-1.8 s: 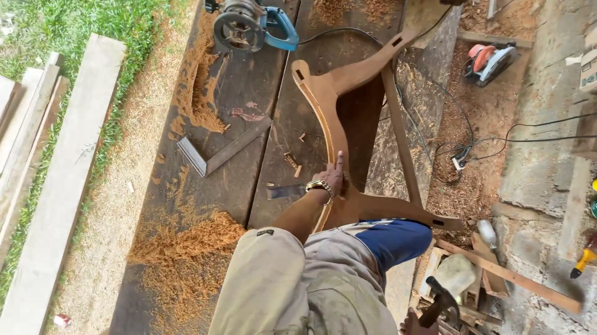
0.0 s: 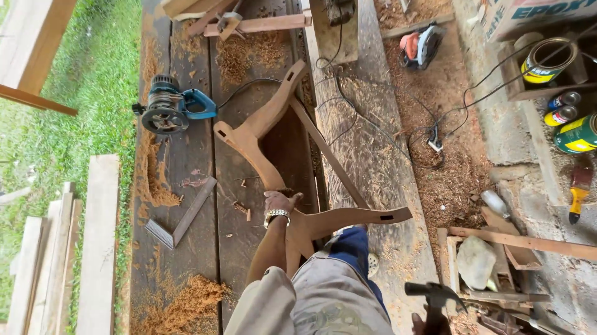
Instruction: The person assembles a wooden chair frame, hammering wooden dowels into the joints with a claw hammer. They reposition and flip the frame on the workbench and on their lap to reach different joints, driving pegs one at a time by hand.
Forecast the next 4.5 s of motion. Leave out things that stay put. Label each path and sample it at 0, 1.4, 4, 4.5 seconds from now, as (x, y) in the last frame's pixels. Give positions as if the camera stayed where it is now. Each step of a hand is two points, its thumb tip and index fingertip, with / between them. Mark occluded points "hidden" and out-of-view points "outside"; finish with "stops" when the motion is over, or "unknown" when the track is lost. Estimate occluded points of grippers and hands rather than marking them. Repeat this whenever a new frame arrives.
claw hammer: (435, 303) (337, 30) hidden hidden
wooden-handled chisel: (284, 195) (278, 174) hidden (317, 232)
wooden chair frame: (273, 182) (275, 166) (279, 171) (279, 171)
left hand: (302, 195)/(261, 191) (289, 169)/(263, 168) (339, 267)/(339, 258) (361, 272)/(365, 266)
right hand: (413, 310)/(428, 298) (323, 34)/(329, 32) unknown

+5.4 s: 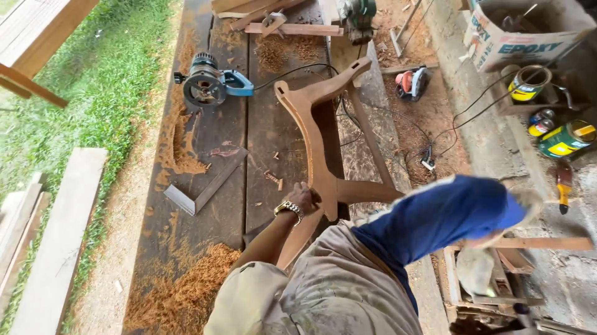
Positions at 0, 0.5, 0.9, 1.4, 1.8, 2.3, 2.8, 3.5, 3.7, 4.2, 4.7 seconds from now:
claw hammer: (518, 321) (478, 227) (404, 201) (410, 226) (410, 208) (372, 214) (378, 221) (347, 220) stops
wooden-handled chisel: (261, 230) (249, 252) (241, 243) (228, 229) (248, 77) (302, 95) (306, 104) (302, 103) (307, 105) stops
wooden chair frame: (316, 154) (372, 199) (330, 177) stops
left hand: (318, 207)/(318, 197) (311, 222)/(299, 199) (287, 227)/(277, 216) (245, 200)/(240, 202) (242, 94)/(235, 78) (317, 97)/(306, 88) (322, 99)/(316, 102) (318, 98)/(314, 101) (322, 100)/(317, 102) stops
right hand: (461, 300)/(468, 302) (449, 228)/(459, 227) (389, 211)/(396, 206) (395, 233)/(403, 228) (395, 215)/(407, 218) (369, 226)/(376, 211) (376, 234)/(384, 222) (350, 236)/(353, 221) (355, 239)/(354, 218) (359, 237)/(360, 222) (359, 236)/(360, 222)

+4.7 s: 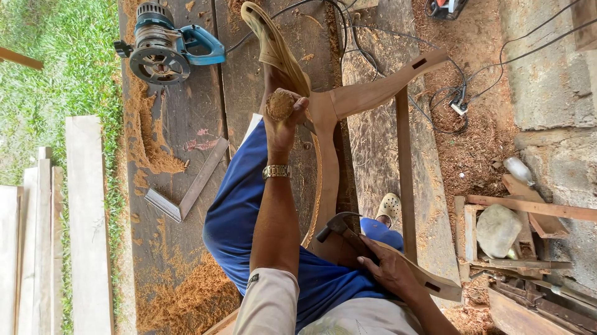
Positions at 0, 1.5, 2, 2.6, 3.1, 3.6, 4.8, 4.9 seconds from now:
claw hammer: (351, 236) (350, 234) (376, 206) (379, 151) (380, 154) (383, 156) (378, 155) (376, 154)
wooden-handled chisel: (283, 107) (291, 110) (294, 116) (293, 116) (291, 123) (291, 122) (290, 116) (289, 117)
left hand: (305, 99)/(299, 101) (315, 105)/(310, 107) (317, 109)/(312, 111) (315, 110)/(310, 113) (312, 118)/(307, 118) (310, 116)/(306, 118) (310, 111)/(306, 112) (310, 111)/(305, 111)
right hand: (360, 259)/(363, 235) (360, 258)/(362, 233) (377, 232)/(385, 206) (383, 188)/(398, 153) (383, 191)/(399, 156) (386, 193)/(402, 158) (381, 191)/(397, 156) (379, 190)/(395, 155)

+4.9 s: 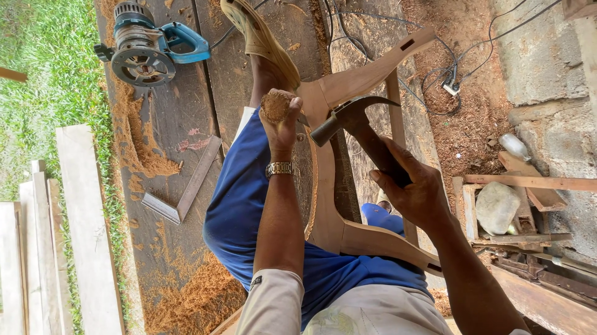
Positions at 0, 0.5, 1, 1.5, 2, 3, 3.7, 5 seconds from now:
claw hammer: (368, 139) (345, 123) (293, 107) (285, 101) (291, 103) (287, 96) (296, 113) (353, 128)
wooden-handled chisel: (278, 108) (282, 109) (283, 113) (288, 109) (288, 108) (287, 105) (287, 114) (269, 98)
left hand: (298, 100)/(294, 101) (301, 105)/(291, 101) (304, 110)/(282, 99) (309, 106)/(293, 93) (309, 107)/(293, 93) (308, 106)/(297, 96) (306, 107)/(299, 98) (288, 90)/(285, 92)
right hand: (374, 175)/(386, 138) (357, 166)/(369, 121) (318, 142)/(315, 97) (312, 137)/(308, 91) (317, 139)/(314, 94) (309, 134)/(309, 91) (328, 146)/(318, 102) (375, 172)/(381, 129)

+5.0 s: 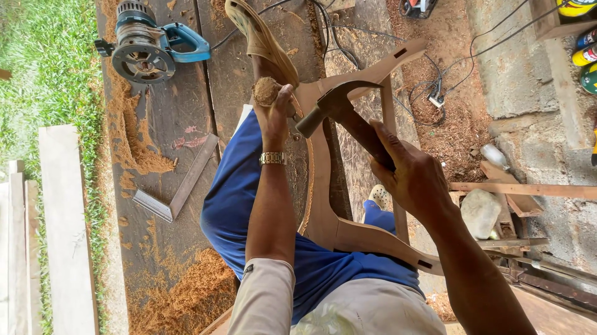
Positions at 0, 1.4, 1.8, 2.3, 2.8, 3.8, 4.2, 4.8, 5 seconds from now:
claw hammer: (352, 119) (347, 125) (338, 128) (308, 118) (305, 111) (305, 121) (323, 110) (301, 117) (308, 121)
wooden-handled chisel: (270, 94) (278, 109) (281, 111) (288, 119) (293, 117) (289, 123) (290, 122) (292, 120) (282, 108)
left hand: (288, 87)/(285, 89) (299, 102)/(295, 103) (302, 119)/(284, 107) (309, 117)/(289, 105) (313, 116)/(298, 105) (309, 117)/(299, 108) (310, 117)/(296, 105) (311, 115)/(304, 106) (303, 115)/(291, 104)
right hand: (371, 162)/(378, 119) (367, 165)/(373, 123) (362, 169)/(366, 125) (335, 158)/(336, 112) (330, 153)/(332, 108) (334, 156)/(327, 113) (338, 140)/(344, 103) (334, 151)/(334, 109) (336, 158)/(331, 119)

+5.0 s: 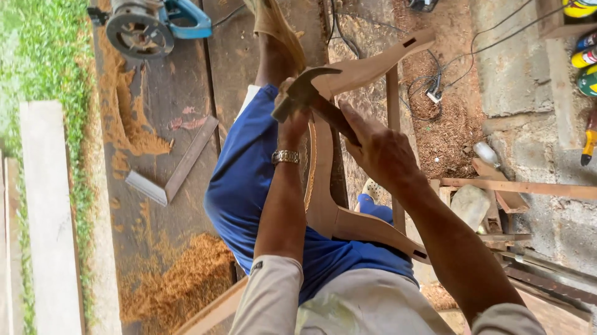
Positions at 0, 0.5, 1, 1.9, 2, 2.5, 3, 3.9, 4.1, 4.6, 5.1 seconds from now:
claw hammer: (320, 104) (352, 109) (356, 114) (354, 114) (354, 114) (347, 113) (334, 112) (322, 115) (321, 112) (373, 119) (389, 140)
wooden-handled chisel: (288, 93) (287, 92) (288, 93) (290, 93) (293, 94) (293, 98) (301, 114) (303, 116) (302, 114) (296, 113) (301, 131)
left hand: (308, 101)/(297, 89) (307, 89)/(304, 89) (312, 97)/(304, 88) (311, 100)/(299, 88) (312, 105)/(294, 92) (319, 109)/(311, 105) (322, 112)/(308, 98) (326, 116)/(317, 105) (323, 113)/(310, 101) (319, 118)/(313, 110) (320, 132)/(315, 124)
right hand: (346, 144)/(345, 103) (371, 150)/(378, 106) (373, 154)/(385, 110) (373, 154)/(384, 111) (372, 155)/(383, 111) (366, 156)/(375, 112) (358, 156)/(366, 111) (347, 155)/(348, 111) (349, 155)/(349, 110) (387, 158)/(402, 117) (394, 181)/(417, 143)

